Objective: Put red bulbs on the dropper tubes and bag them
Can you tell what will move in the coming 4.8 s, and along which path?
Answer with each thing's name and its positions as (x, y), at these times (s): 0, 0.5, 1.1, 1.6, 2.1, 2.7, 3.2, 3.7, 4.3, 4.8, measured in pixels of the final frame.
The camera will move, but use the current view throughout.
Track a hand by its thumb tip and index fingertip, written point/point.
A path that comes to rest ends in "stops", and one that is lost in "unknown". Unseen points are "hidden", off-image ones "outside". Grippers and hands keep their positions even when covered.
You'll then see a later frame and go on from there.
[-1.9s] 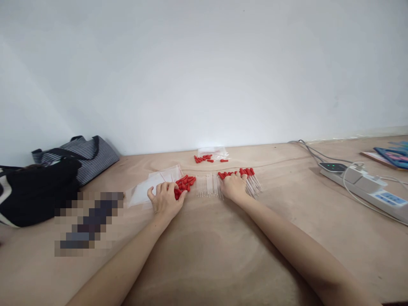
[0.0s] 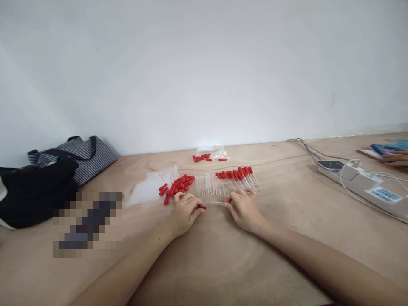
red rubber bulb: (202, 207) (204, 207) (206, 213) (207, 213) (205, 207) (207, 209) (208, 201) (240, 176) hidden hidden
clear dropper tube: (221, 204) (216, 207) (216, 212) (216, 212) (217, 207) (216, 209) (221, 205) hidden hidden hidden
left hand: (203, 207)/(202, 209) (207, 207)/(207, 210) (208, 212)/(208, 215) (209, 212)/(209, 216) (212, 211)/(209, 205) (210, 209)/(210, 211) (206, 205)/(206, 197) (185, 193)/(180, 192) (184, 187)/(183, 186) (179, 187)/(178, 187)
right hand: (227, 202)/(227, 206) (220, 210)/(216, 211) (225, 210)/(218, 213) (218, 212)/(217, 217) (218, 205)/(218, 214) (218, 210)/(217, 216) (221, 206)/(220, 209) (236, 179)/(239, 176) (221, 186)/(225, 189) (220, 185)/(223, 187)

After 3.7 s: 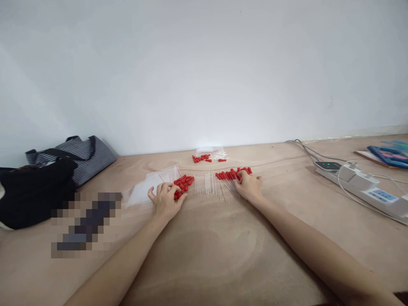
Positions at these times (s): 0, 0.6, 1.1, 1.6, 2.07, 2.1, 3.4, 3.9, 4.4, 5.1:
red rubber bulb: hidden hidden (175, 189) (208, 212) (209, 207) (209, 207) (208, 211) (203, 208) (207, 208) (203, 206)
clear dropper tube: hidden hidden (221, 195) (229, 198) (221, 209) (221, 209) (216, 212) (214, 208) (216, 208) (215, 205)
left hand: (184, 194)/(179, 192) (184, 188)/(183, 186) (178, 187)/(178, 187) (201, 215)/(206, 211) (209, 209)/(212, 210) (209, 209)/(211, 210) (211, 210)/(212, 211) (208, 207)/(207, 208) (210, 208)/(209, 209) (206, 206)/(205, 207)
right hand: (236, 180)/(238, 177) (221, 187)/(225, 189) (220, 186)/(223, 188) (231, 199)/(230, 201) (223, 209)/(221, 211) (223, 209)/(221, 211) (216, 210)/(216, 215) (223, 207)/(215, 208) (223, 208)/(218, 210) (216, 207)/(217, 206)

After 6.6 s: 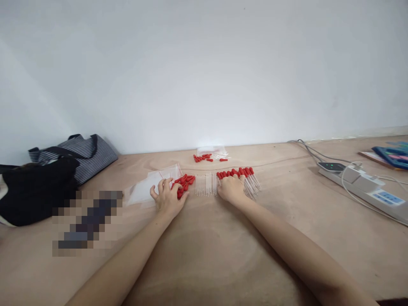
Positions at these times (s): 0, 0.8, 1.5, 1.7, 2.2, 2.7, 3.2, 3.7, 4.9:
red rubber bulb: (180, 194) (198, 195) (204, 206) (206, 205) (206, 205) (204, 207) (205, 211) (207, 212) (235, 178)
left hand: (186, 192)/(181, 190) (194, 197)/(196, 196) (204, 207)/(206, 208) (205, 207)/(206, 207) (206, 206)/(210, 207) (210, 207)/(210, 208) (212, 212)/(211, 214) (214, 213)/(213, 215) (192, 197)/(189, 187)
right hand: (222, 186)/(224, 187) (228, 211)/(232, 212) (227, 204)/(229, 206) (226, 202)/(227, 205) (221, 207)/(217, 208) (220, 207)/(217, 212) (218, 209)/(217, 218) (216, 209)/(214, 220) (236, 184)/(236, 188)

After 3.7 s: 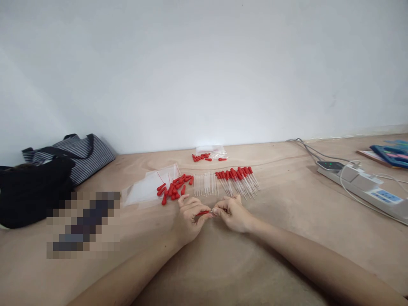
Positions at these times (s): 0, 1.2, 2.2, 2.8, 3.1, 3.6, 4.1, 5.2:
red rubber bulb: (205, 212) (233, 177) hidden hidden hidden hidden hidden hidden
red rubber bulb: hidden hidden (179, 192) (203, 207) (204, 207) (203, 204) (203, 202) (204, 209)
clear dropper tube: hidden hidden hidden (221, 189) (222, 204) (218, 208) (215, 203) (215, 209)
left hand: (212, 213)/(211, 215) (190, 197)/(187, 188) (183, 190)/(180, 191) (205, 214)/(206, 204) (205, 207)/(207, 206) (203, 205)/(206, 202) (203, 204)/(207, 205) (207, 210)/(208, 213)
right hand: (214, 209)/(213, 220) (235, 183)/(234, 187) (219, 185)/(221, 187) (224, 190)/(226, 193) (230, 207)/(233, 209) (223, 206)/(227, 207) (221, 203)/(221, 206) (221, 208)/(218, 211)

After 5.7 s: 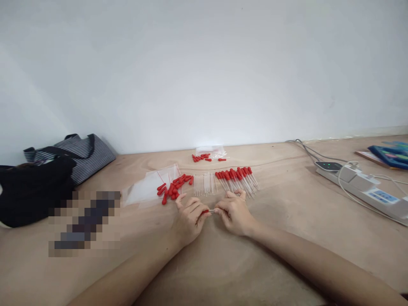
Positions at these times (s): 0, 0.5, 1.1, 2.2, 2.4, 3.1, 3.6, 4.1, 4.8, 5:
red rubber bulb: (206, 212) (203, 207) (234, 181) hidden hidden hidden hidden hidden hidden hidden
red rubber bulb: hidden hidden hidden hidden hidden (189, 182) (195, 200) (200, 211) (202, 204) (202, 203)
clear dropper tube: hidden hidden hidden hidden hidden (225, 204) (226, 197) (224, 198) (219, 198) (215, 202)
left hand: (209, 210)/(208, 216) (206, 208)/(206, 207) (191, 196)/(190, 187) (185, 194)/(182, 190) (186, 194)/(181, 191) (190, 182)/(188, 185) (191, 203)/(190, 204) (204, 213)/(205, 209) (204, 204)/(206, 204) (203, 204)/(206, 204)
right hand: (218, 209)/(217, 216) (217, 205)/(217, 211) (232, 183)/(233, 191) (217, 182)/(220, 184) (218, 183)/(220, 185) (236, 208)/(237, 210) (236, 199)/(236, 202) (222, 201)/(225, 200) (225, 199)/(223, 201) (221, 202)/(218, 206)

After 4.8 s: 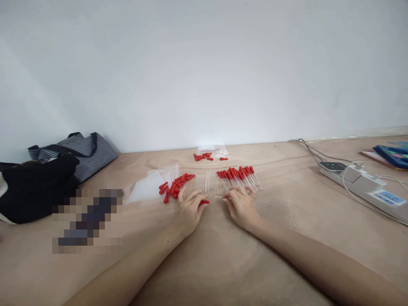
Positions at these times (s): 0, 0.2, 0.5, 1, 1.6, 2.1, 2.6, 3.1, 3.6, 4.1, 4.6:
red rubber bulb: (204, 202) (204, 202) (204, 202) (206, 206) (206, 207) (207, 209) (204, 203) (204, 207) (203, 205) (247, 181) hidden
clear dropper tube: (221, 197) (217, 201) (216, 204) (214, 206) (214, 207) (215, 209) (215, 203) (215, 207) (214, 204) hidden hidden
left hand: (206, 203)/(208, 203) (205, 203)/(208, 202) (205, 203)/(207, 202) (206, 205)/(211, 204) (207, 206)/(210, 208) (207, 208)/(212, 210) (206, 204)/(209, 199) (206, 206)/(208, 209) (204, 203)/(205, 205) (195, 200)/(195, 185) (198, 203)/(197, 188)
right hand: (227, 198)/(224, 200) (222, 201)/(220, 205) (220, 205)/(217, 207) (219, 209)/(215, 209) (222, 208)/(215, 208) (218, 209)/(214, 210) (220, 204)/(217, 203) (219, 205)/(218, 208) (219, 204)/(216, 205) (244, 180)/(243, 187) (230, 184)/(232, 186)

